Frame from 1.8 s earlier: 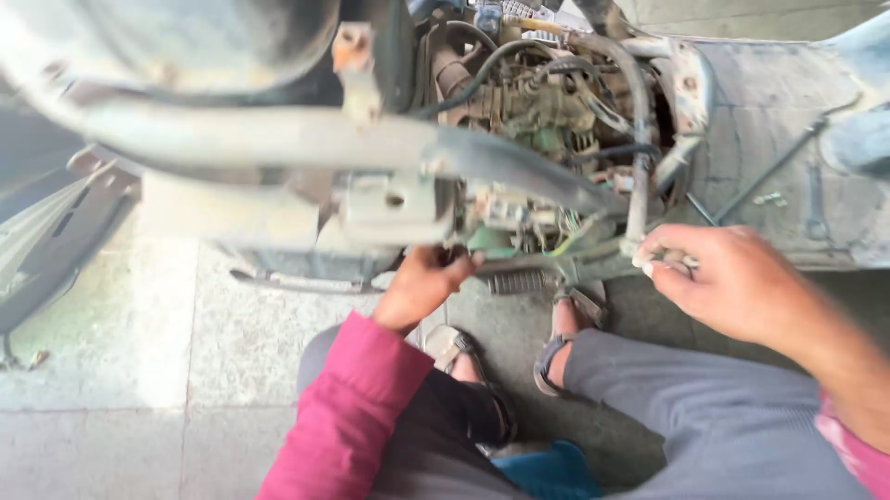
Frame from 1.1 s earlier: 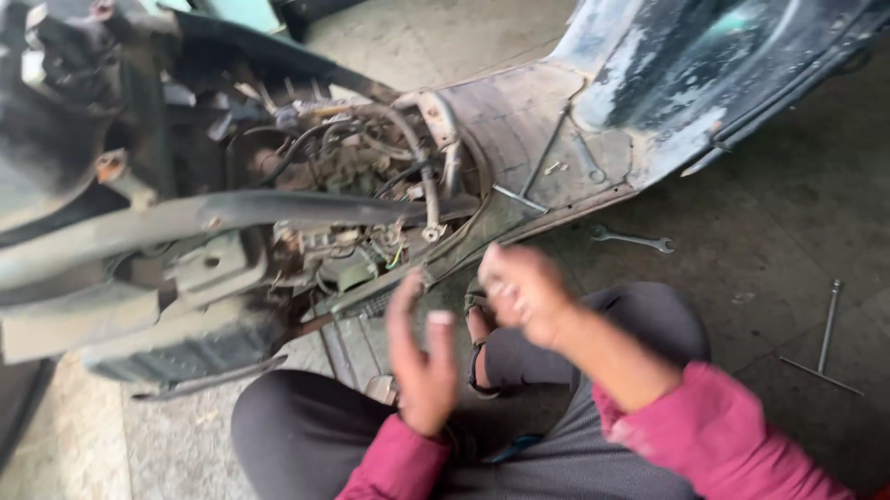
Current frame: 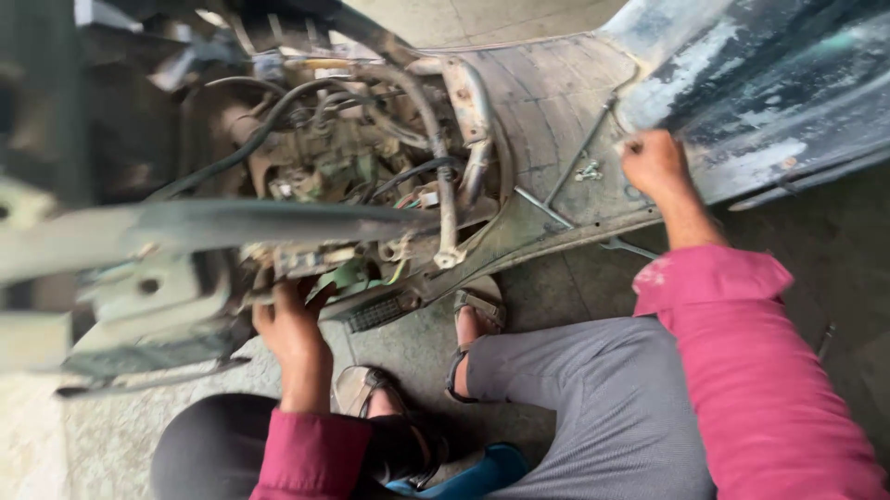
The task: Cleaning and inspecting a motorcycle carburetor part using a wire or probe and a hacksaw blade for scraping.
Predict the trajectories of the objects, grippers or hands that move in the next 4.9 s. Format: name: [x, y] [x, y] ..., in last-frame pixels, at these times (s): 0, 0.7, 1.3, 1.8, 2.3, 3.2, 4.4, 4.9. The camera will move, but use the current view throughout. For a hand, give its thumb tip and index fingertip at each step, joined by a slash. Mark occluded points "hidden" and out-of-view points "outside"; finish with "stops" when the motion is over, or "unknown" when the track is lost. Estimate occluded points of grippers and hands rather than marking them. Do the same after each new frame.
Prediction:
small off-white metal carburetor valve with hose nipples: hidden hidden [335, 277] [321, 321] [327, 320] [325, 320] [331, 322] [319, 317]
left hand: [283, 281]/[274, 262] [276, 277]/[274, 289] [291, 282]/[291, 288] [289, 306]/[275, 311] [282, 335]/[280, 295] [300, 329]/[294, 299] [292, 335]/[299, 308] [284, 333]/[293, 314]
right hand: [621, 150]/[624, 148] [412, 357]/[395, 328] [351, 269]/[361, 259] [319, 308]/[314, 298] [322, 298]/[320, 315] [316, 306]/[319, 311] [319, 341]/[326, 315] [337, 332]/[298, 311]

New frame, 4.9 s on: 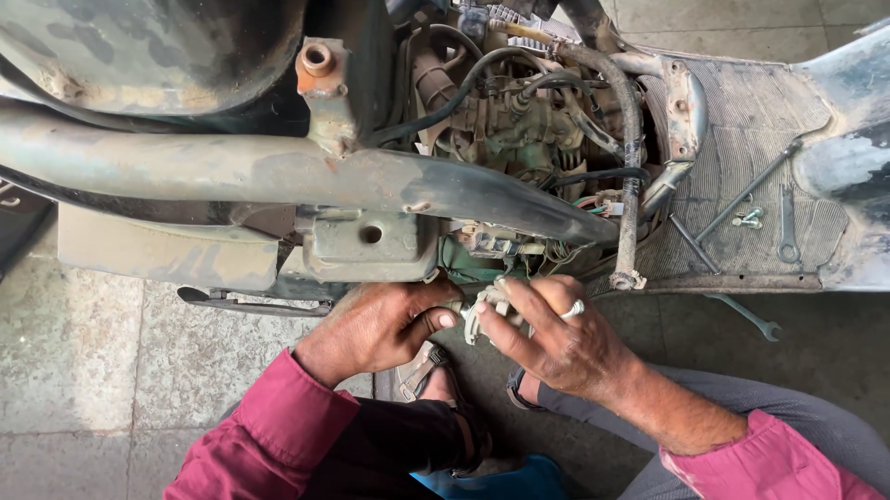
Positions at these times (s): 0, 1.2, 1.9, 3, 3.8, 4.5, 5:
small off-white metal carburetor valve with hose nipples: [489, 314] [656, 353] outside outside outside [864, 319] [861, 341]
left hand: [455, 322]/[459, 302] [584, 407]/[572, 316] unknown
right hand: [497, 333]/[483, 306] [732, 339]/[624, 355] outside outside outside outside outside

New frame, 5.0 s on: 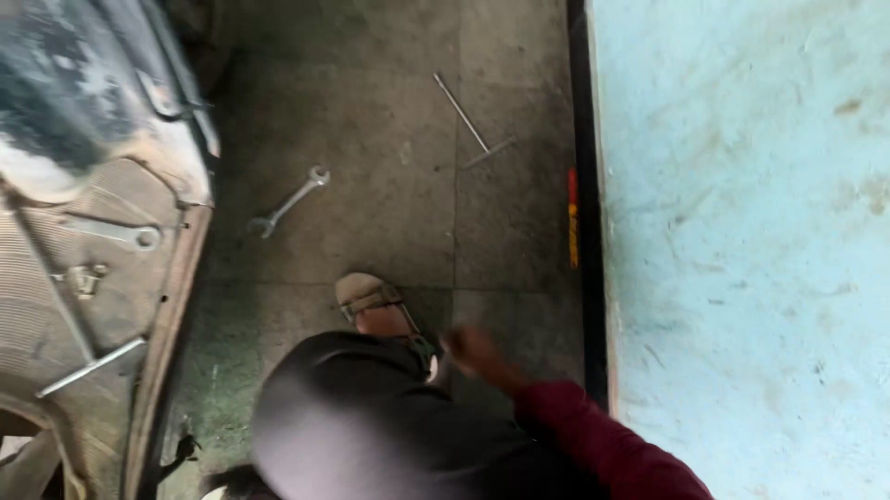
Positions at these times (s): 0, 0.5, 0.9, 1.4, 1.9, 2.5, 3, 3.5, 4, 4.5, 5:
right hand: [448, 338]/[454, 342] [480, 327]/[473, 316] [413, 247]/[399, 243] [388, 260]/[369, 254] unknown

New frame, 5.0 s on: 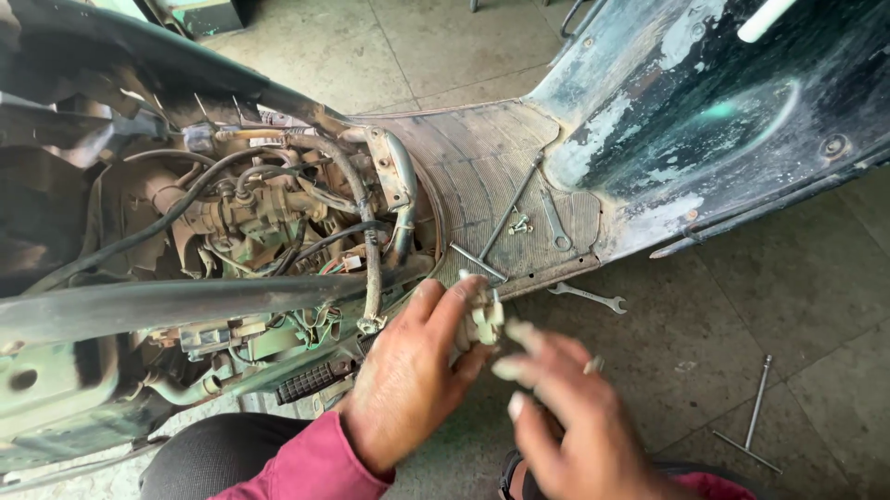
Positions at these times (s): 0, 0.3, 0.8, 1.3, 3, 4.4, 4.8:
small off-white metal carburetor valve with hose nipples: [481, 319] [455, 294] hidden hidden [530, 341] [469, 373] [479, 371]
orange and red hacksaw blade: hidden hidden outside outside [725, 497] [669, 346] [685, 345]
left hand: [486, 359]/[481, 282] [469, 328]/[457, 263] unknown
right hand: [523, 400]/[513, 341] [673, 329]/[661, 321] outside outside [712, 475]/[710, 472] [572, 342]/[556, 329] [571, 348]/[560, 334]

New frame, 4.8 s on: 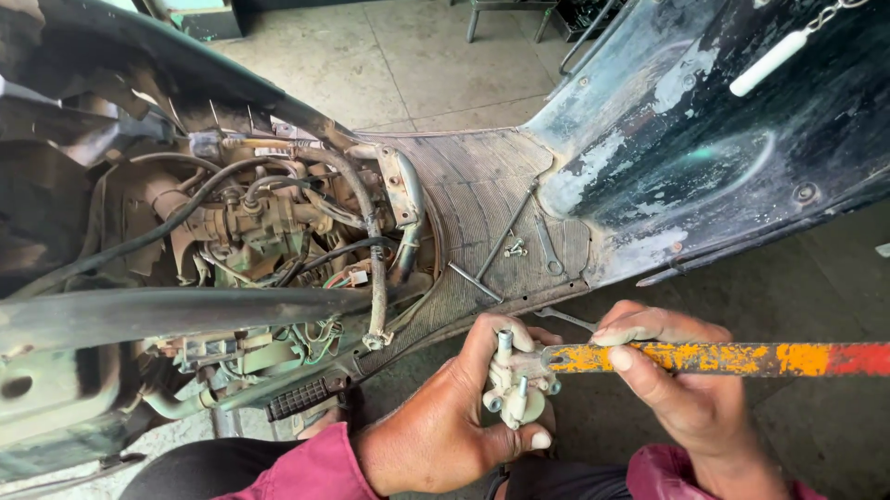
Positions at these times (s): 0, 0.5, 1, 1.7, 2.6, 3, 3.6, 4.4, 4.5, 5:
small off-white metal carburetor valve with hose nipples: [517, 382] [518, 380] [520, 383] [519, 378] [523, 386] [524, 389] [517, 378] [522, 377] [529, 387] [534, 391]
orange and red hacksaw blade: [730, 358] [730, 357] [731, 348] [724, 342] [731, 361] [731, 357] [733, 362] [742, 342] [740, 353] [741, 341]
left hand: [545, 438]/[543, 343] [544, 434]/[529, 350] [543, 441]/[537, 347] [547, 439]/[542, 335] [552, 450]/[550, 346] [548, 454]/[553, 349] [546, 440]/[540, 330] [550, 439]/[549, 336] [556, 448]/[558, 347] [558, 454]/[564, 360]
right hand: [609, 361]/[596, 346] [604, 354]/[589, 339] [622, 351]/[606, 337] [596, 360]/[584, 343] [601, 376]/[595, 357] [597, 378]/[590, 358] [601, 376]/[596, 352] [600, 369]/[601, 351] [593, 374]/[593, 356] [595, 380]/[590, 362]

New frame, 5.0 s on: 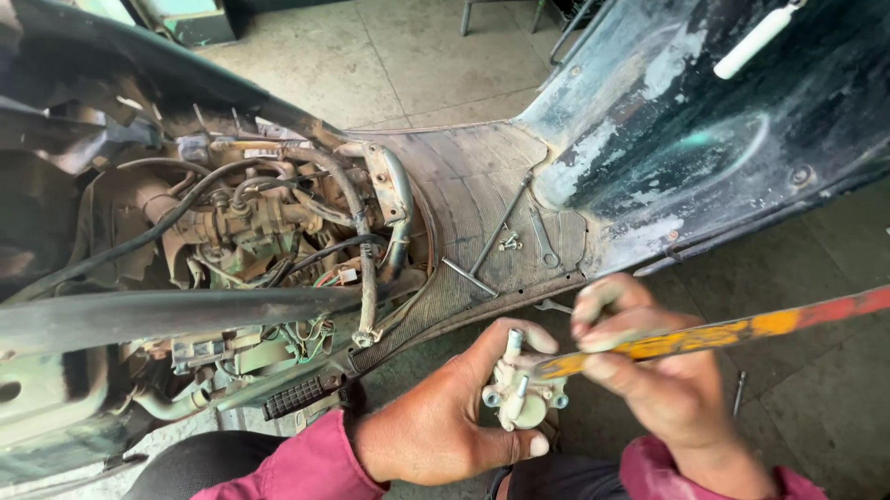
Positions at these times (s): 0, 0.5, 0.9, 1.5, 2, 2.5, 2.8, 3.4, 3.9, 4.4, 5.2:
small off-white metal carburetor valve with hose nipples: [521, 389] [529, 407] [528, 414] [526, 405] [523, 400] [514, 390] [507, 377] [512, 369] [518, 384] [510, 378] [515, 370]
orange and red hacksaw blade: [723, 333] [701, 319] [709, 328] [707, 347] [717, 378] [719, 369] [730, 317] [729, 413] [729, 403] [720, 372] [728, 353]
left hand: [546, 450]/[551, 357] [522, 461]/[529, 368] [523, 468]/[553, 383] [508, 456]/[561, 376] [504, 452]/[557, 376] [511, 439]/[548, 363] [495, 427]/[537, 356] [492, 419]/[534, 305] [515, 434]/[547, 330] [498, 421]/[539, 344] [519, 415]/[538, 337]
right hand: [582, 375]/[577, 358] [572, 394]/[559, 372] [581, 393]/[575, 374] [586, 405]/[580, 388] [564, 416]/[566, 394] [570, 398]/[573, 372] [596, 373]/[595, 360] [670, 400]/[631, 360] [619, 399]/[598, 378] [606, 388]/[589, 371] [601, 371]/[604, 362]

